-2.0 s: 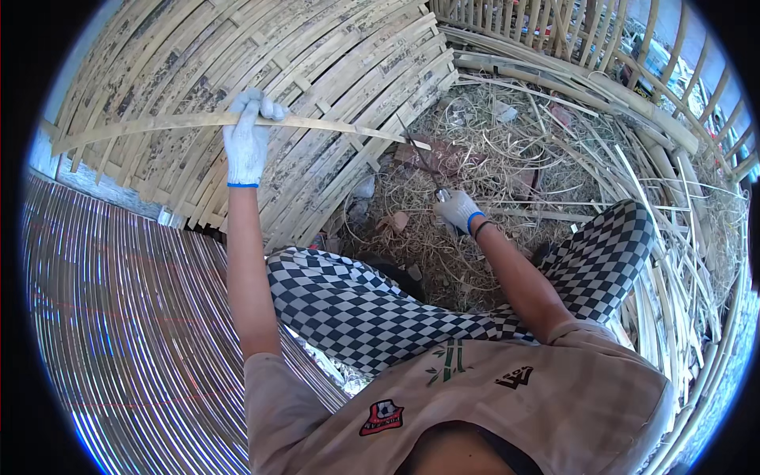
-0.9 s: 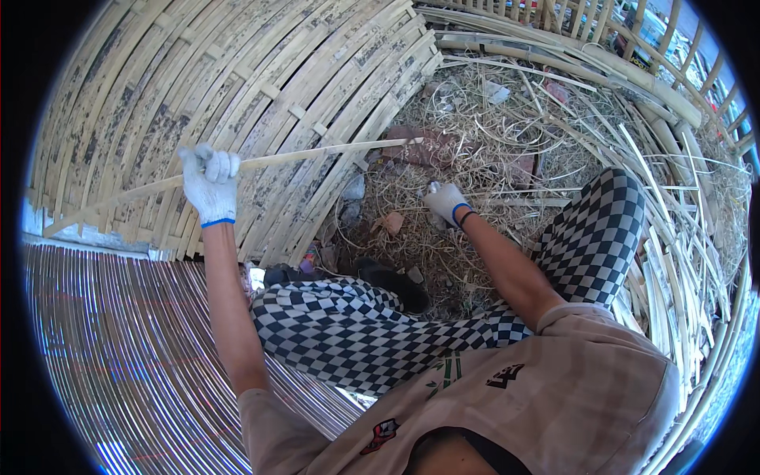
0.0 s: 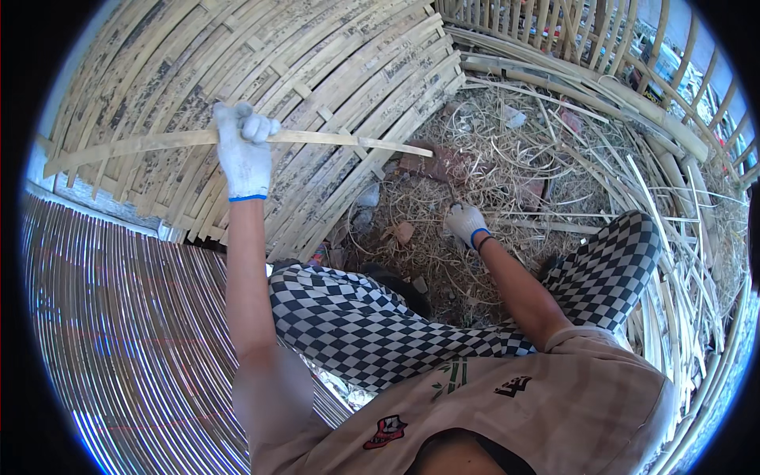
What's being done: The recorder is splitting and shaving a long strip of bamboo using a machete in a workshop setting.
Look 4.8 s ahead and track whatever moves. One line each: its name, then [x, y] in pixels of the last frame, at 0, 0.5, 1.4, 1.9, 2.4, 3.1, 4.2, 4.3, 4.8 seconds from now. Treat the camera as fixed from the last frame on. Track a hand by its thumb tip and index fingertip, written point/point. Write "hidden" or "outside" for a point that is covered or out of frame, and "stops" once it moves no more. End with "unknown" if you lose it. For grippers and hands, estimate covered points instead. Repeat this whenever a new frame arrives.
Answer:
long bamboo strip: [273, 135] [290, 163] [278, 177] [275, 178] [267, 177] [318, 110] [337, 118] [334, 122] [336, 130]
machete: [449, 178] [353, 141] [364, 152] [373, 159] [384, 157] [404, 114] [394, 114] [396, 112] [365, 122]
left hand: [218, 105]/[246, 111] [281, 172]/[291, 159] [268, 193]/[277, 163] [249, 184]/[265, 164] [216, 188]/[254, 173] [291, 113]/[297, 98] [194, 143]/[255, 114] [157, 173]/[207, 148] [168, 168]/[213, 180]
right hand: [451, 215]/[456, 216] [402, 217]/[406, 199] [410, 213]/[408, 204] [405, 219]/[410, 210] [412, 220]/[411, 215] [419, 198]/[424, 193] [414, 199]/[415, 195] [416, 198]/[417, 194] [404, 207]/[410, 198]

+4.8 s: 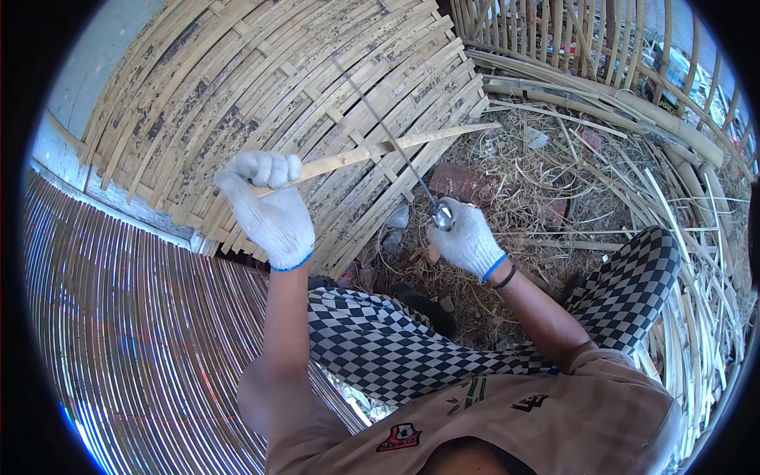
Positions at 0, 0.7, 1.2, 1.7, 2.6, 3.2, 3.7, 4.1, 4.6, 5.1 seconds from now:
long bamboo strip: [368, 151] [400, 159] [403, 157] [405, 161] [417, 166] [414, 170] [411, 167] [412, 171] [407, 165] [414, 167]
machete: [395, 144] [390, 151] [412, 144] [374, 158] [357, 167] [350, 168] [358, 169] [360, 175] [401, 146] [384, 155]
left hand: [211, 177]/[253, 191] [248, 187]/[293, 205] [245, 186]/[289, 205] [254, 192]/[297, 208] [267, 202]/[333, 228] [264, 205]/[331, 229] [265, 198]/[329, 226] [273, 206]/[333, 226] [294, 198]/[316, 226] [278, 200]/[327, 229]
right hand: [432, 225]/[438, 217] [436, 226]/[439, 213] [444, 220]/[449, 213] [433, 229]/[436, 213] [421, 240]/[423, 217] [419, 245]/[421, 222] [424, 242]/[426, 222] [426, 241]/[426, 219] [430, 231]/[434, 224] [432, 230]/[431, 212]

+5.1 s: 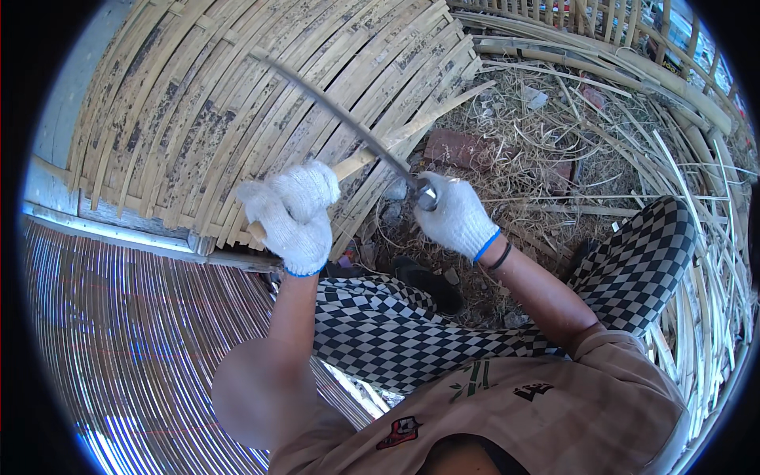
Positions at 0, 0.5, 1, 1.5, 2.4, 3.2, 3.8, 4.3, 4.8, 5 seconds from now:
long bamboo strip: [385, 142] [387, 140] [392, 141] [393, 141] [290, 118] [457, 107] [438, 88] [441, 89] [436, 87] [436, 83]
machete: [361, 132] [355, 131] [357, 136] [390, 117] [464, 180] hidden hidden hidden hidden hidden
left hand: [237, 200]/[297, 222] [256, 196]/[306, 221] [287, 192]/[322, 221] [301, 186]/[331, 219] [136, 248]/[206, 254] [470, 277]/[489, 259] [470, 302]/[495, 273] [469, 292]/[491, 268] stops
right hand: [420, 208]/[419, 189] [426, 201]/[427, 185] [426, 203]/[424, 187] [434, 195]/[436, 183] [459, 223]/[473, 220] [453, 149]/[435, 154] [457, 141]/[429, 156] [457, 146]/[426, 147] [451, 146]/[425, 149] [450, 146]/[426, 149]

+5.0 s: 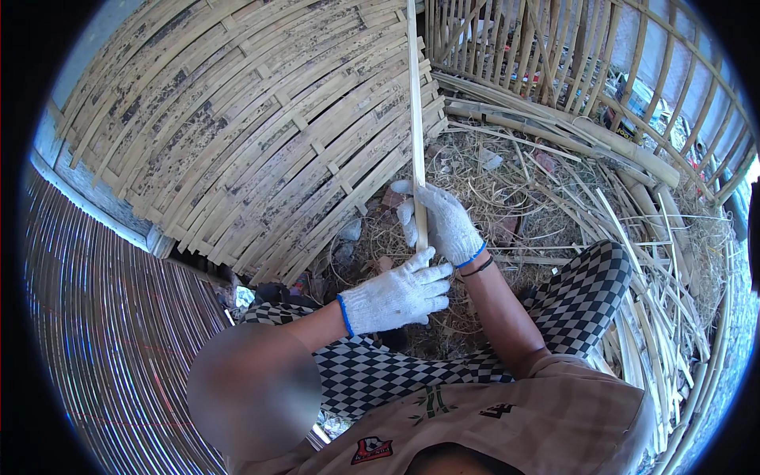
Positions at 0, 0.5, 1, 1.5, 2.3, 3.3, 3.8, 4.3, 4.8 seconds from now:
long bamboo strip: [417, 133] [425, 134] [374, 134] [236, 165] [258, 137] [322, 109] [294, 100] [342, 86] [307, 96]
machete: hidden hidden [422, 240] [422, 240] [419, 238] [424, 187] [419, 186] [420, 188] [423, 172]
left hand: [423, 315]/[444, 299] [418, 305]/[432, 298] [342, 191]/[330, 168] [196, 157]/[252, 160] [306, 130]/[325, 155] [357, 108]/[374, 131] [313, 87]/[335, 106] [355, 67]/[367, 89] [322, 83]/[331, 94]
right hand: [420, 187]/[397, 189] [430, 177]/[396, 187] [415, 189]/[407, 231] [381, 226]/[392, 262] [414, 284]/[431, 266] [418, 231]/[425, 219] [415, 232]/[426, 219] [411, 231]/[425, 224] [424, 219]/[432, 220]

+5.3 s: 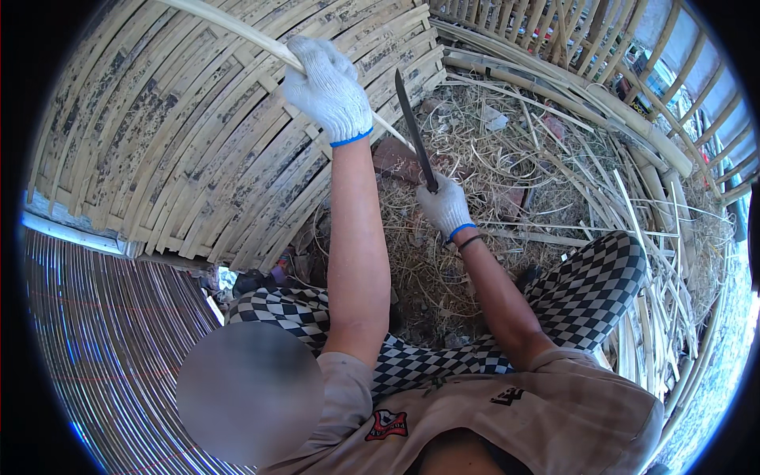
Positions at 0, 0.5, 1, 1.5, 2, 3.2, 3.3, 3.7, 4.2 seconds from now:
long bamboo strip: [283, 52] [291, 49] [283, 55] [296, 45] [270, 90] [345, 142] [341, 125] [345, 128] [347, 133]
machete: [418, 140] [414, 133] [417, 142] [445, 181] [431, 218] stops
left hand: [302, 33]/[320, 50] [307, 33]/[333, 52] [301, 36]/[327, 61] [316, 30]/[337, 57] [281, 76]/[307, 99] [291, 88]/[347, 94] [286, 91]/[340, 91] [305, 89]/[340, 99] [334, 91]/[348, 98]
right hand: [421, 182]/[427, 183] [420, 182]/[426, 181] [422, 190]/[428, 190] [433, 217]/[443, 215] [423, 194]/[433, 174] [449, 220]/[451, 209] [436, 232]/[446, 217] [421, 237]/[439, 234] [440, 223]/[444, 234]

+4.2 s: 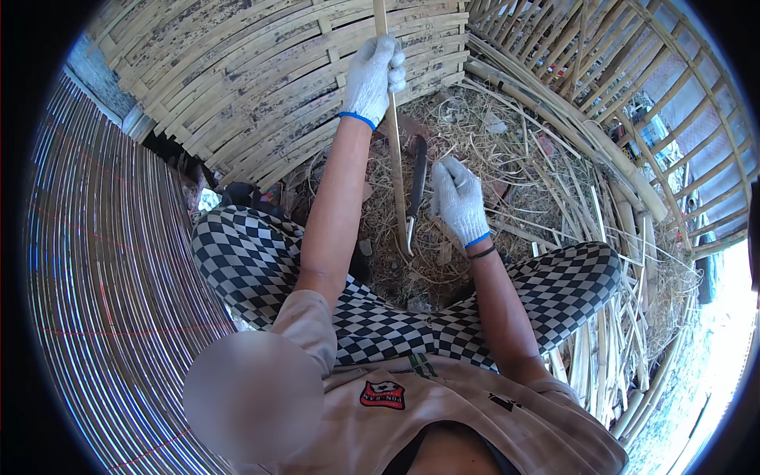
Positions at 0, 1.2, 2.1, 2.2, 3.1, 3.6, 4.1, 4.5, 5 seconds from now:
long bamboo strip: [386, 71] [340, 11] [308, 15] [308, 15] [309, 22] [320, 35] [318, 31] [328, 45] [343, 39]
left hand: [389, 37]/[397, 46] [353, 32]/[352, 21] outside outside outside outside [339, 25]/outside [352, 60]/[338, 33] [365, 79]/[352, 43]
right hand: [436, 170]/[437, 182] [396, 212]/[404, 221] [377, 212]/[393, 213] [377, 212]/[393, 211] [375, 202]/[390, 200] [382, 215]/[390, 215] [386, 219]/[392, 219] [388, 232]/[393, 235] [390, 233]/[395, 238]

